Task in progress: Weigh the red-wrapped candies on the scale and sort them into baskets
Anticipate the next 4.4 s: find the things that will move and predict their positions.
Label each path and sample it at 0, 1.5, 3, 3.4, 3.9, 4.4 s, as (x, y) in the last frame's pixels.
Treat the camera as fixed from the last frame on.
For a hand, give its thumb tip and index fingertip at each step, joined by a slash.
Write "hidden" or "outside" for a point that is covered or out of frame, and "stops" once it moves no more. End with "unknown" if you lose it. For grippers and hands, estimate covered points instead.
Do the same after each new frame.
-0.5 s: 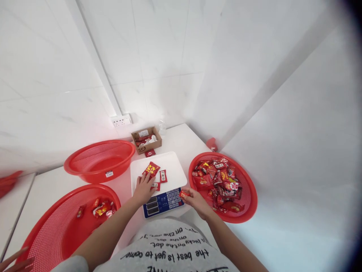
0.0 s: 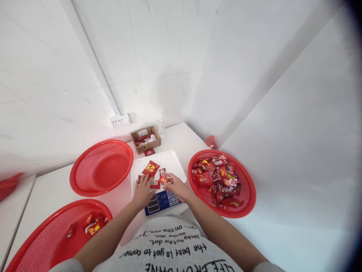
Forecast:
dark red candy packet: (140, 179) (142, 183) (146, 183) (146, 183) hidden hidden
small red candy with white label: (163, 173) (163, 173) (163, 173) (163, 173) (163, 173) (159, 167)
tiny orange-red candy: (164, 181) (158, 175) stops
left hand: (153, 189)/(153, 178) (155, 196)/(157, 186) (147, 185)/(146, 178) (143, 183)/(148, 180) (151, 183)/(155, 173) (162, 176)/(159, 168)
right hand: (162, 184)/(162, 174) (196, 194)/(195, 186) stops

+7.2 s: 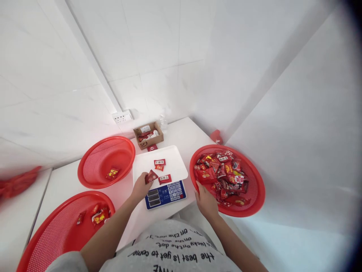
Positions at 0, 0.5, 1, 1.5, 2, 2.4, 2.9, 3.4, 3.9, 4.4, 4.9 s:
dark red candy packet: (151, 177) (122, 164) (117, 162) stops
small red candy with white label: (165, 179) (165, 179) (167, 179) (141, 165) (124, 162) stops
small red candy with white label: (159, 162) (159, 162) (159, 162) (159, 162) (160, 163) (161, 167) (127, 159) stops
tiny orange-red candy: (159, 168) (159, 168) (159, 168) (159, 168) (159, 168) (159, 168) (159, 168) (158, 176) (122, 161) (113, 162) (113, 162)
left hand: (152, 181)/(150, 177) (120, 161)/(118, 160) (165, 181)/(166, 177) (141, 167)/(141, 167) (155, 163)/(156, 160) (157, 168)/(158, 166) (129, 162)/(129, 162) (157, 178)/(160, 176) (123, 158)/(123, 158) (137, 172)/(138, 171) (154, 181)/(153, 179)
right hand: (197, 191)/(197, 183) (197, 191)/(197, 182) (197, 191)/(197, 182) (197, 191)/(196, 182) (197, 191)/(197, 182) (197, 190)/(197, 182) (196, 191)/(196, 182) (196, 190)/(196, 182) (197, 191)/(197, 182) (208, 186)/(210, 177) (203, 180)/(203, 176)

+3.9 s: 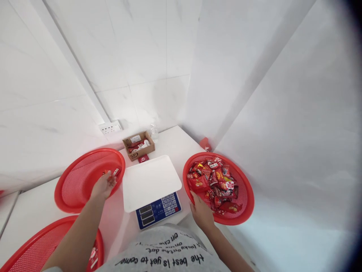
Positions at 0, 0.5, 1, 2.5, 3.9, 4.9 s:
tiny orange-red candy: (110, 177) (99, 178) stops
plain red square candy packet: hidden hidden hidden hidden (158, 207) (145, 186)
orange-red candy packet with white lettering: hidden hidden hidden hidden (163, 197) (160, 188)
left hand: (112, 173)/(112, 173) (128, 188)/(129, 186) (147, 196)/(146, 194) (154, 200)/(152, 199) (161, 199)/(161, 199) (148, 196)/(145, 192)
right hand: (192, 202)/(191, 192) (202, 196)/(204, 186) (197, 189)/(197, 185) (196, 195)/(189, 187) (159, 200)/(159, 198) (195, 189)/(193, 187)

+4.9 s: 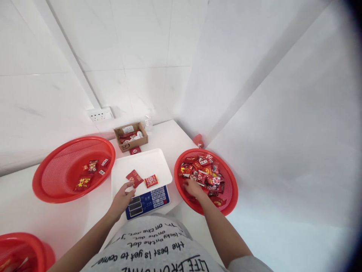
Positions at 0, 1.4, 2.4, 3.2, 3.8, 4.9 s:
red and white candy packet: hidden (186, 180) (142, 172) stops
red candy packet with yellow picture: hidden hidden hidden (193, 180) (158, 178) (145, 188)
left hand: (138, 188)/(135, 183) (140, 193)/(140, 191) (139, 196)/(141, 183) (139, 199)/(142, 188) (137, 198)/(139, 184) (141, 198)/(142, 181)
right hand: (184, 183)/(183, 181) (186, 178)/(185, 182) (185, 191)/(184, 182) (195, 180)/(190, 177) (160, 178)/(158, 177) (142, 187)/(139, 189)

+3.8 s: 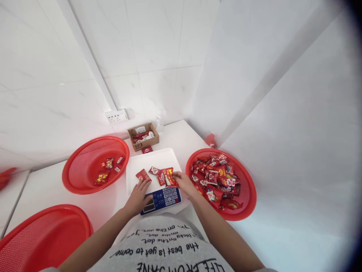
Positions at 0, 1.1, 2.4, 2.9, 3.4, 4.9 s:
red candy packet with yellow picture: (170, 176) (157, 186) (155, 184) stops
right hand: (172, 176)/(170, 175) (155, 184)/(152, 186) (174, 183)/(169, 178) (191, 185)/(189, 181) (191, 185)/(190, 181) (218, 175)/(223, 174)

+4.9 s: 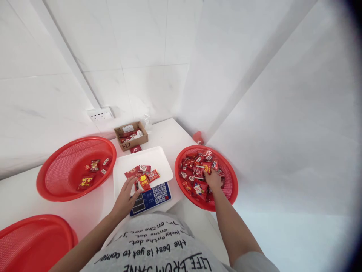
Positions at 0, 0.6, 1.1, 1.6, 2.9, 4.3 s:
red candy packet with white pattern: hidden hidden hidden hidden (189, 171) (154, 178)
right hand: (205, 170)/(209, 169) (210, 181)/(210, 176) (180, 165)/(182, 170) (186, 174)/(187, 173) (188, 169)/(188, 173) (157, 182)/(155, 173)

